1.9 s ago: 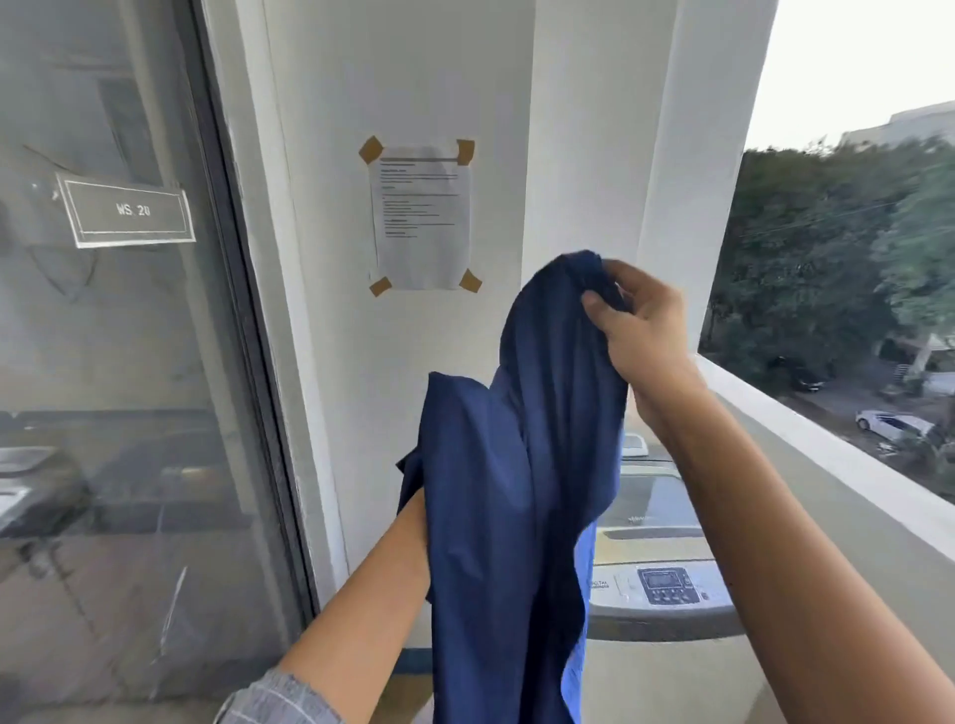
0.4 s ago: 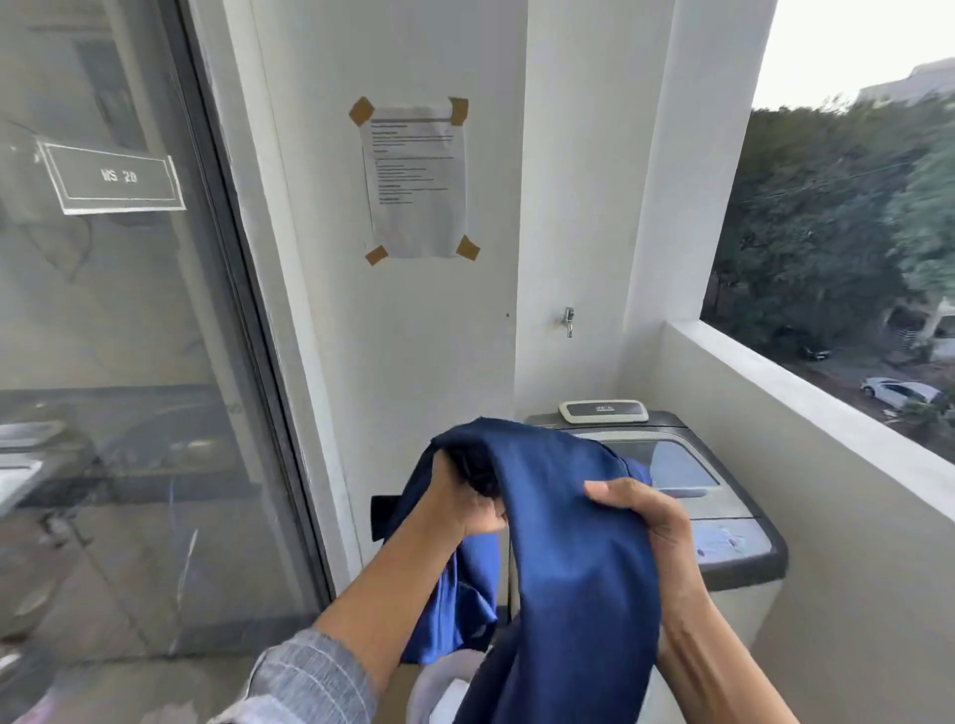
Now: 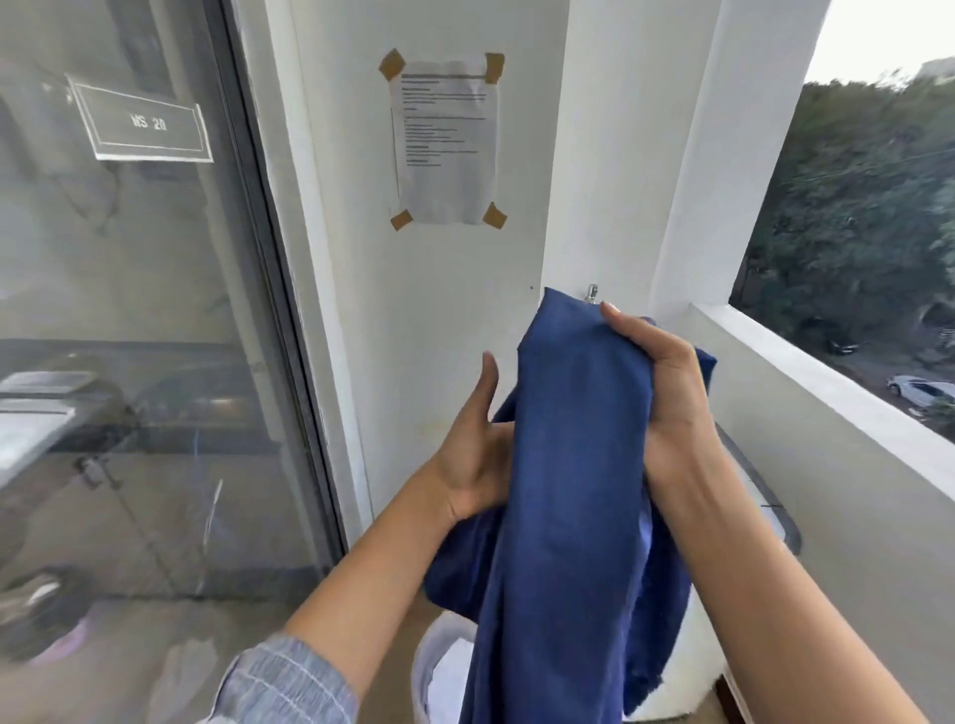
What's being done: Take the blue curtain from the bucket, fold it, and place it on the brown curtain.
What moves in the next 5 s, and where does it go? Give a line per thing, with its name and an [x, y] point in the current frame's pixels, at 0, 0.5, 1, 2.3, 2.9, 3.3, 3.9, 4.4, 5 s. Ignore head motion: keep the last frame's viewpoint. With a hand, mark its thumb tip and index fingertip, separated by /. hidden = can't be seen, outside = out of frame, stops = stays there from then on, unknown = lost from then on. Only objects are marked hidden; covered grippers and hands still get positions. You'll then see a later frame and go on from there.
blue satin curtain: [575, 515] [580, 566] [562, 569] [607, 586] [566, 553] [546, 659] [526, 697] [541, 669] [539, 647]
left hand: [497, 354]/[571, 395] [619, 427]/[625, 419] [643, 312]/[634, 346] [710, 402]/[701, 388] [596, 398]/[607, 402] [585, 613]/[575, 548] [541, 605]/[531, 588] [562, 514]/[569, 529] [564, 486]/[560, 498]
right hand: [605, 309]/[611, 337] [624, 339]/[567, 379] [546, 460]/[560, 427] [604, 565]/[605, 456] [581, 512]/[586, 499] [596, 460]/[569, 481] [649, 526]/[611, 573] [611, 551]/[559, 583] [543, 671]/[541, 632]

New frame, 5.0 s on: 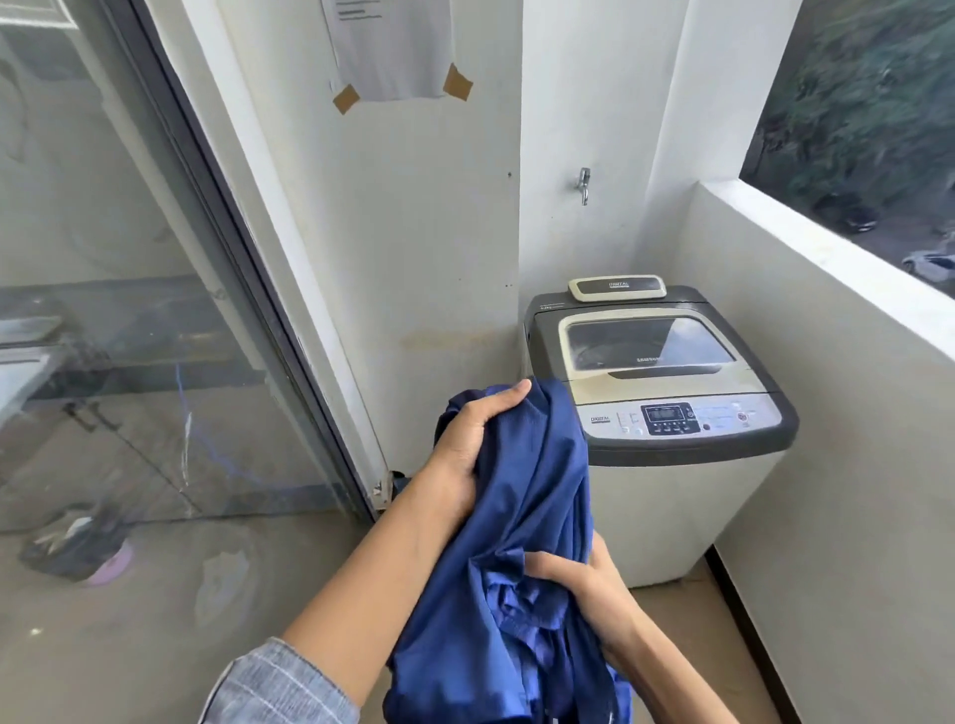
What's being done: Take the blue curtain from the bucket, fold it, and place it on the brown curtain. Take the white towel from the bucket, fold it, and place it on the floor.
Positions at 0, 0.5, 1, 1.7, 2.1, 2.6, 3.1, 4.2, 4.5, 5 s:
blue satin curtain: [515, 552] [550, 587] outside outside outside outside stops
left hand: [537, 390]/[536, 403] [553, 557]/[524, 521] outside outside outside/[469, 720] outside [497, 703]/[494, 697] [463, 583]/[464, 582] stops
right hand: [518, 576]/[520, 536] [561, 557]/[552, 547] [526, 714]/[520, 720] outside outside outside [507, 717]/[504, 696] [476, 615]/[471, 608] [474, 602]/[470, 600] [471, 614]/[477, 603]

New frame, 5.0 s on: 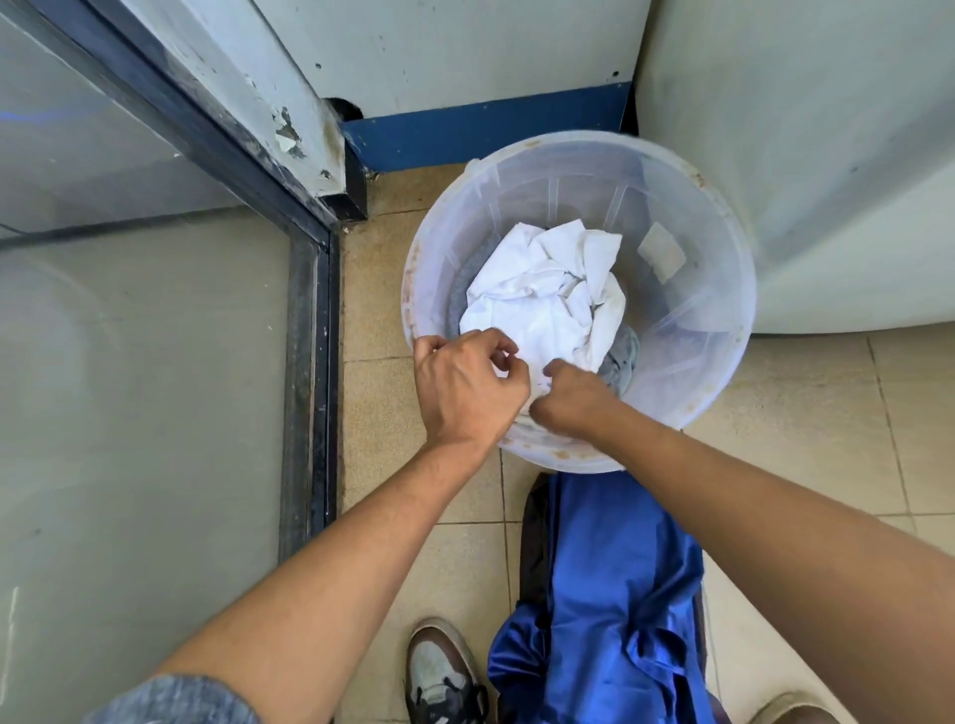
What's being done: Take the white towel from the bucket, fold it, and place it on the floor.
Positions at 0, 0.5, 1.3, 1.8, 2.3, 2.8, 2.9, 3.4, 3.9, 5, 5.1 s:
white towel: [545, 299] [547, 278] hidden hidden hidden hidden hidden hidden hidden hidden hidden
left hand: [512, 356]/[512, 349] [534, 340]/[503, 301] unknown
right hand: [536, 406]/[546, 376] [554, 343]/[551, 352] unknown

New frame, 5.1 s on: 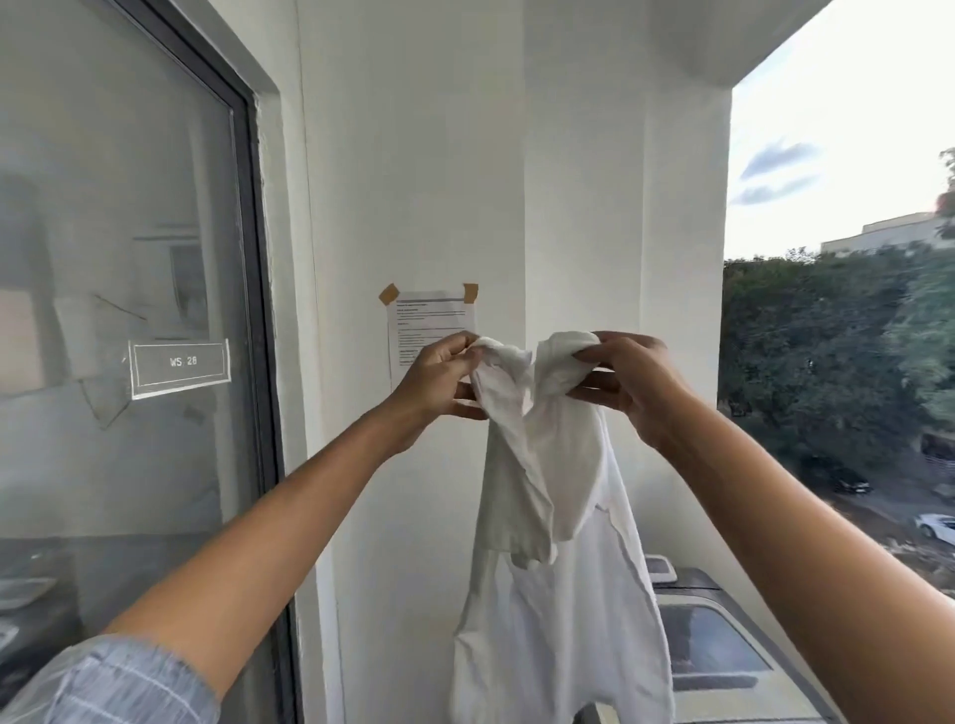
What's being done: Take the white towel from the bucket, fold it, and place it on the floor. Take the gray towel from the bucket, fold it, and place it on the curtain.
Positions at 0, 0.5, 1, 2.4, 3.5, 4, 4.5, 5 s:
white towel: [560, 545] [516, 523] [516, 494] outside outside outside outside outside
left hand: [484, 348]/[494, 357] [554, 377]/[529, 319] [510, 314]/[497, 301] outside outside outside outside outside
right hand: [583, 364]/[569, 348] [557, 333]/[528, 312] [498, 585]/[494, 559] outside outside outside outside outside

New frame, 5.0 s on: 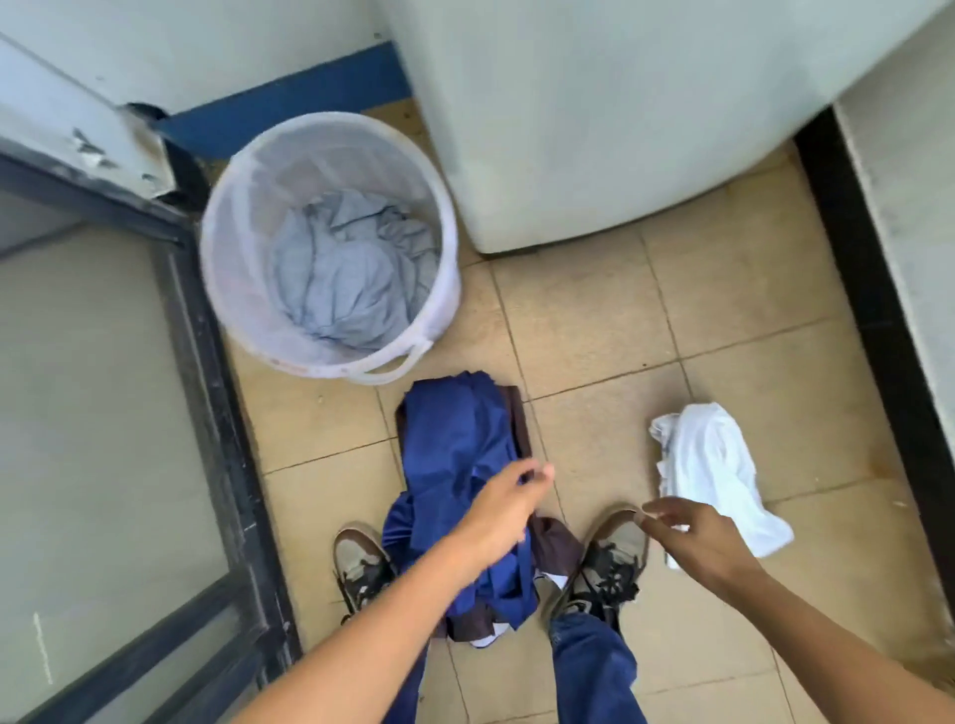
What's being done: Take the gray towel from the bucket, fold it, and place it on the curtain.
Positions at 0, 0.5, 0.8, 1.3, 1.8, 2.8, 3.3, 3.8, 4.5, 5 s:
gray towel: [354, 269] [354, 269] [354, 269] [333, 276] [35, 308] hidden hidden hidden hidden hidden
left hand: [551, 465]/[541, 461] [272, 325]/[286, 314] [235, 382]/[241, 372] [222, 411]/[235, 400] [130, 452]/outside unknown
right hand: [637, 520]/[642, 517] [367, 351]/[352, 345] [371, 316]/[327, 267] [339, 304]/[328, 290] [62, 341]/outside unknown

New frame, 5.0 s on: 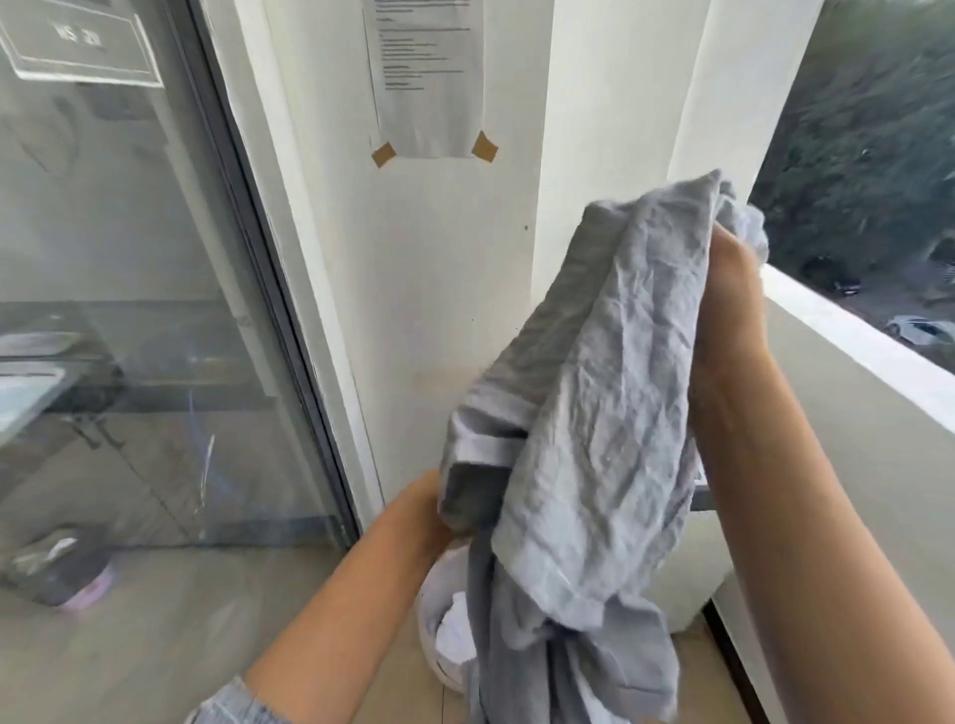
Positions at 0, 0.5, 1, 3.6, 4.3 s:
gray towel: [548, 491] [552, 466] [582, 500] [591, 468] [553, 567]

